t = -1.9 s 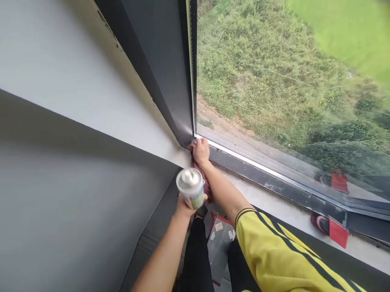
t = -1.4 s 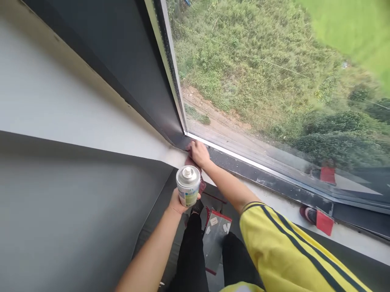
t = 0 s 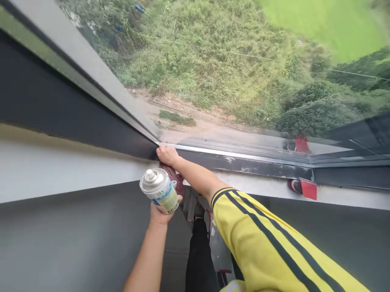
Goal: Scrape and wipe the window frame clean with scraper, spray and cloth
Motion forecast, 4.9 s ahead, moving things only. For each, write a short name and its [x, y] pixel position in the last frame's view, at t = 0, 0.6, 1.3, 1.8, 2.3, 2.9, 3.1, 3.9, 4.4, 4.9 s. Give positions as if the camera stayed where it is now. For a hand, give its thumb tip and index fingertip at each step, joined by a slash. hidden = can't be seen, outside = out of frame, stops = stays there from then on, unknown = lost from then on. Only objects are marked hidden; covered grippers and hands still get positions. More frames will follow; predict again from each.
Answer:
spray can: [160, 191] [174, 196] [249, 203] [236, 198] [278, 222] [272, 224] [274, 208] [258, 220] [241, 213] [205, 204]
maroon cloth: [172, 174] [177, 171] [251, 177] [235, 178] [267, 195] [277, 201] [265, 177] [256, 190] [225, 178] [189, 169]
left hand: [164, 188]/[169, 183] [175, 193]/[177, 190] [242, 197]/[250, 203] [236, 194]/[243, 194] [275, 211]/[285, 216] [271, 213]/[280, 219] [269, 203]/[278, 208] [255, 210]/[263, 214] [234, 203]/[242, 204] [203, 199]/[207, 199]
right hand: [164, 152]/[164, 153] [170, 153]/[171, 153] [249, 163]/[250, 163] [230, 161]/[228, 161] [280, 184]/[276, 184] [292, 187]/[288, 187] [269, 174]/[267, 172] [249, 169]/[248, 170] [223, 167]/[221, 166] [186, 163]/[184, 162]

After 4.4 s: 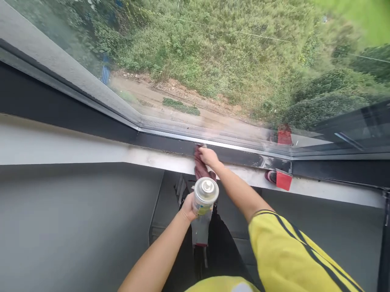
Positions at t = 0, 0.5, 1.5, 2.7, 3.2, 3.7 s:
spray can: [205, 197] [172, 188] [228, 202] hidden hidden [117, 245]
maroon cloth: [200, 165] [165, 156] [232, 172] [150, 194] [148, 209] [162, 210]
left hand: [201, 188]/[207, 190] [171, 183]/[174, 183] [223, 192]/[230, 195] unknown
right hand: [199, 155]/[198, 154] [161, 150]/[161, 149] [237, 164]/[237, 164] [170, 164]/[169, 163] unknown

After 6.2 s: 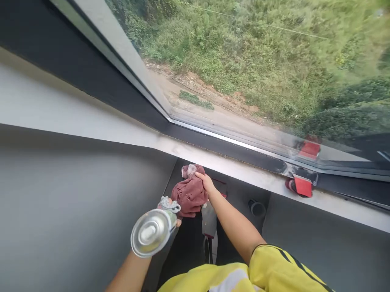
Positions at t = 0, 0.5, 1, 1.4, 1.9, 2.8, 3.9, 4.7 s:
spray can: hidden [135, 176] [148, 171] [148, 165] [187, 186] [227, 195] [254, 244] [197, 208]
maroon cloth: [190, 193] [160, 156] [162, 154] [163, 150] [203, 172] [233, 170] [262, 210] [220, 192]
right hand: [195, 173]/[191, 171] [164, 143]/[169, 136] [157, 154]/[157, 148] [153, 150]/[157, 140] [205, 157]/[206, 155] [230, 172]/[229, 164] [279, 217]/[275, 210] [236, 197]/[228, 198]

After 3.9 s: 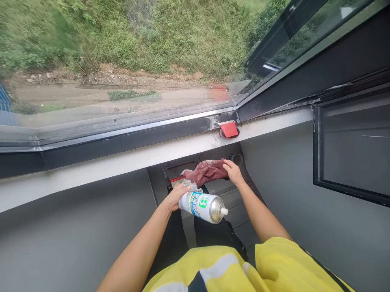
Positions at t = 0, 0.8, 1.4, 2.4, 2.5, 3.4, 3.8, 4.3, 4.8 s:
spray can: [203, 206] [132, 220] [69, 233] [53, 215] [56, 221] [50, 227] [48, 229] [53, 222] [81, 197]
maroon cloth: [206, 172] [170, 180] [82, 181] [61, 181] [62, 182] outside [13, 195] [37, 188] [56, 171]
right hand: [223, 166]/[220, 162] [184, 175]/[181, 179] [66, 157]/[70, 152] [46, 167]/[45, 170] [42, 168]/[40, 170] outside outside [25, 177]/[17, 168] [57, 153]/[64, 149]

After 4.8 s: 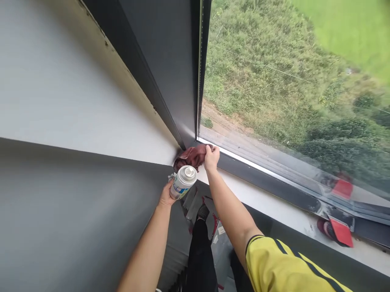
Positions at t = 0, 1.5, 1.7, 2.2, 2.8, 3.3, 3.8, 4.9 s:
spray can: [183, 182] [185, 213] [196, 217] [206, 208] [220, 218] [227, 228] [239, 226] [232, 238]
maroon cloth: [191, 157] [200, 166] [233, 180] [225, 177] [244, 176] [274, 200] [280, 203] [280, 205]
left hand: [175, 179]/[179, 177] [182, 206]/[187, 198] [190, 205]/[196, 199] [204, 199]/[208, 191] [219, 212]/[222, 206] [227, 215]/[229, 214] [239, 215]/[239, 212] [228, 223]/[235, 224]
right hand: [205, 147]/[205, 146] [211, 166]/[209, 152] [241, 181]/[244, 167] [235, 175]/[231, 164] [238, 174]/[235, 165] [285, 193]/[280, 183] [293, 198]/[287, 188] [294, 194]/[292, 188]

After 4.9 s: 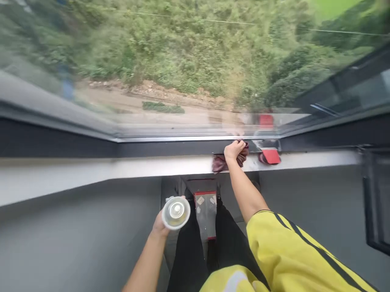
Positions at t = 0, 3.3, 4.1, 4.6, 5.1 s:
spray can: [175, 213] hidden hidden [243, 199] [256, 215]
maroon cloth: [227, 160] [127, 187] [196, 166] [244, 168] [259, 191]
right hand: [232, 146]/[232, 141] [116, 178]/[112, 172] [199, 170]/[193, 161] [246, 170]/[241, 164] [266, 183]/[270, 176]

